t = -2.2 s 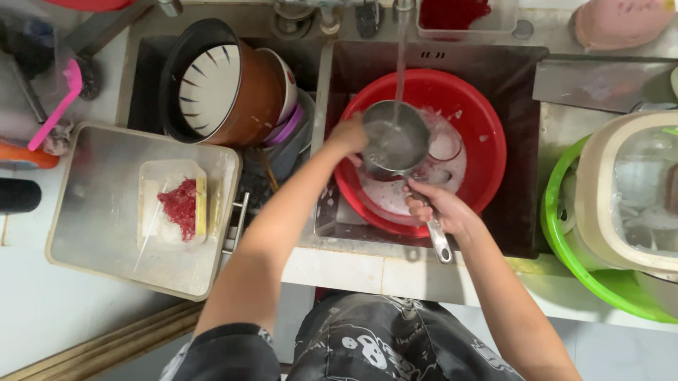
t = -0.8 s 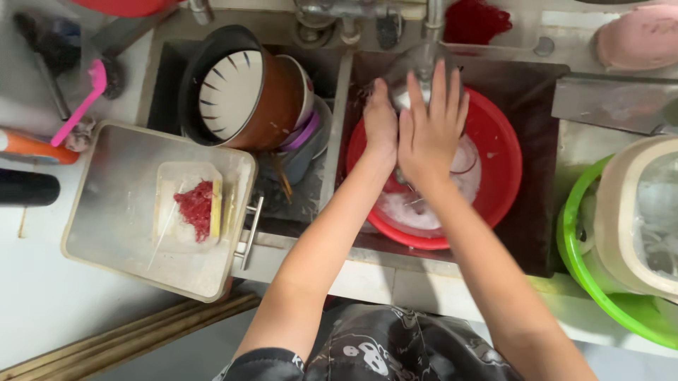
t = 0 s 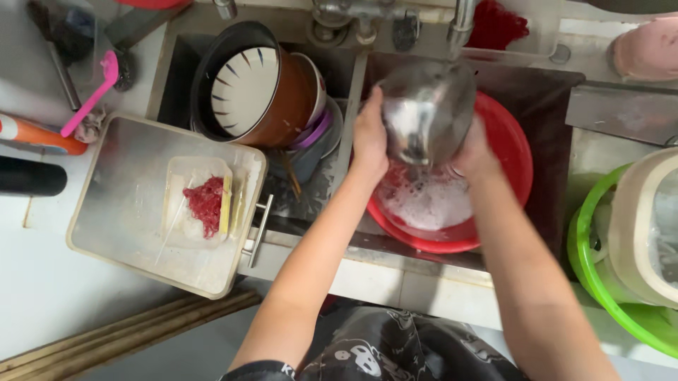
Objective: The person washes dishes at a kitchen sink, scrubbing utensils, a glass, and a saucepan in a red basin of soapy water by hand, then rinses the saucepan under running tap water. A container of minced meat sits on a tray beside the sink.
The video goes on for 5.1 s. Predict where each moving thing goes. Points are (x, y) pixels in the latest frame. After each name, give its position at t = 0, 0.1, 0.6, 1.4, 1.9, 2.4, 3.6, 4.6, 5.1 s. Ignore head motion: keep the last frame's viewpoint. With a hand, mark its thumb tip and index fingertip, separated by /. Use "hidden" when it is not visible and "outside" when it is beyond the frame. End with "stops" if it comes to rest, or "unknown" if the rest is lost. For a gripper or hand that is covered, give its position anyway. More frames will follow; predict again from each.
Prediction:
stainless steel saucepan: (426, 111) (415, 99) (434, 89) (417, 145) (400, 144) (421, 151) (457, 114) (442, 91) (448, 132)
left hand: (377, 95)/(394, 105) (362, 82)/(382, 83) (386, 53)/(406, 50) (404, 147)/(394, 145) (424, 141)/(423, 139) (423, 156)/(423, 159) (420, 108)/(431, 134) (409, 72)/(425, 70) (409, 130)/(412, 129)
right hand: (458, 100)/(436, 101) (446, 114)/(428, 106) (439, 181)/(450, 173) (427, 218)/(428, 219) (428, 223)/(428, 223) (432, 224)/(436, 231) (448, 83)/(461, 69) (422, 159)/(421, 159) (440, 178)/(439, 188)

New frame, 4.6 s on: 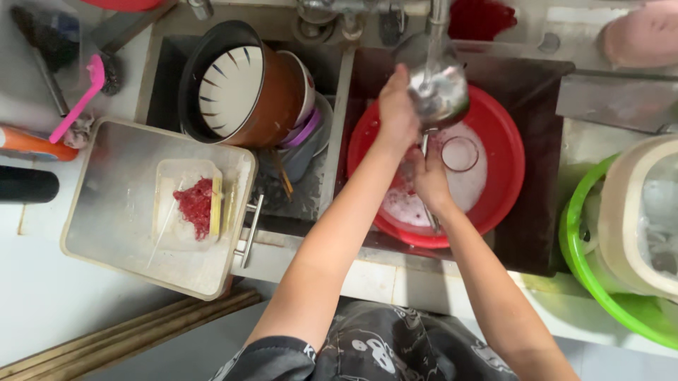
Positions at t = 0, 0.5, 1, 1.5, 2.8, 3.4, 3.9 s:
stainless steel saucepan: (432, 85) (440, 126) (448, 139) (460, 114) (418, 141) (427, 155) (437, 111)
left hand: (399, 66)/(415, 64) (401, 125)/(405, 124) (438, 49)/(440, 82) (424, 135)/(429, 139) (403, 129)/(414, 115) (451, 103)/(454, 112) (388, 92)/(407, 93)
right hand: (415, 154)/(414, 154) (433, 173)/(433, 183) (440, 187)/(440, 195) (434, 185)/(433, 191) (441, 206)/(439, 220) (435, 210)/(439, 221) (449, 169)/(441, 188)

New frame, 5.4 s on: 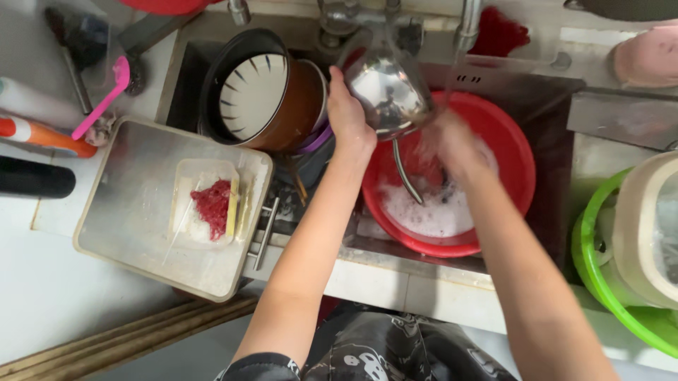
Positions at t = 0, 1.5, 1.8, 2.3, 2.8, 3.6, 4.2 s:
stainless steel saucepan: (383, 87) (439, 155) (428, 160) (405, 164) (421, 164) (476, 114) (597, 122)
left hand: (332, 72)/(355, 64) (415, 128)/(405, 131) (428, 142)/(425, 147) (428, 161)/(423, 159) (423, 193)/(424, 189) (400, 136)/(410, 140) (410, 41)/(409, 43)
right hand: (430, 112)/(417, 114) (449, 213)/(442, 224) (437, 214)/(433, 226) (432, 218)/(430, 228) (440, 221)/(442, 229) (501, 195)/(508, 178) (551, 224)/(562, 213)

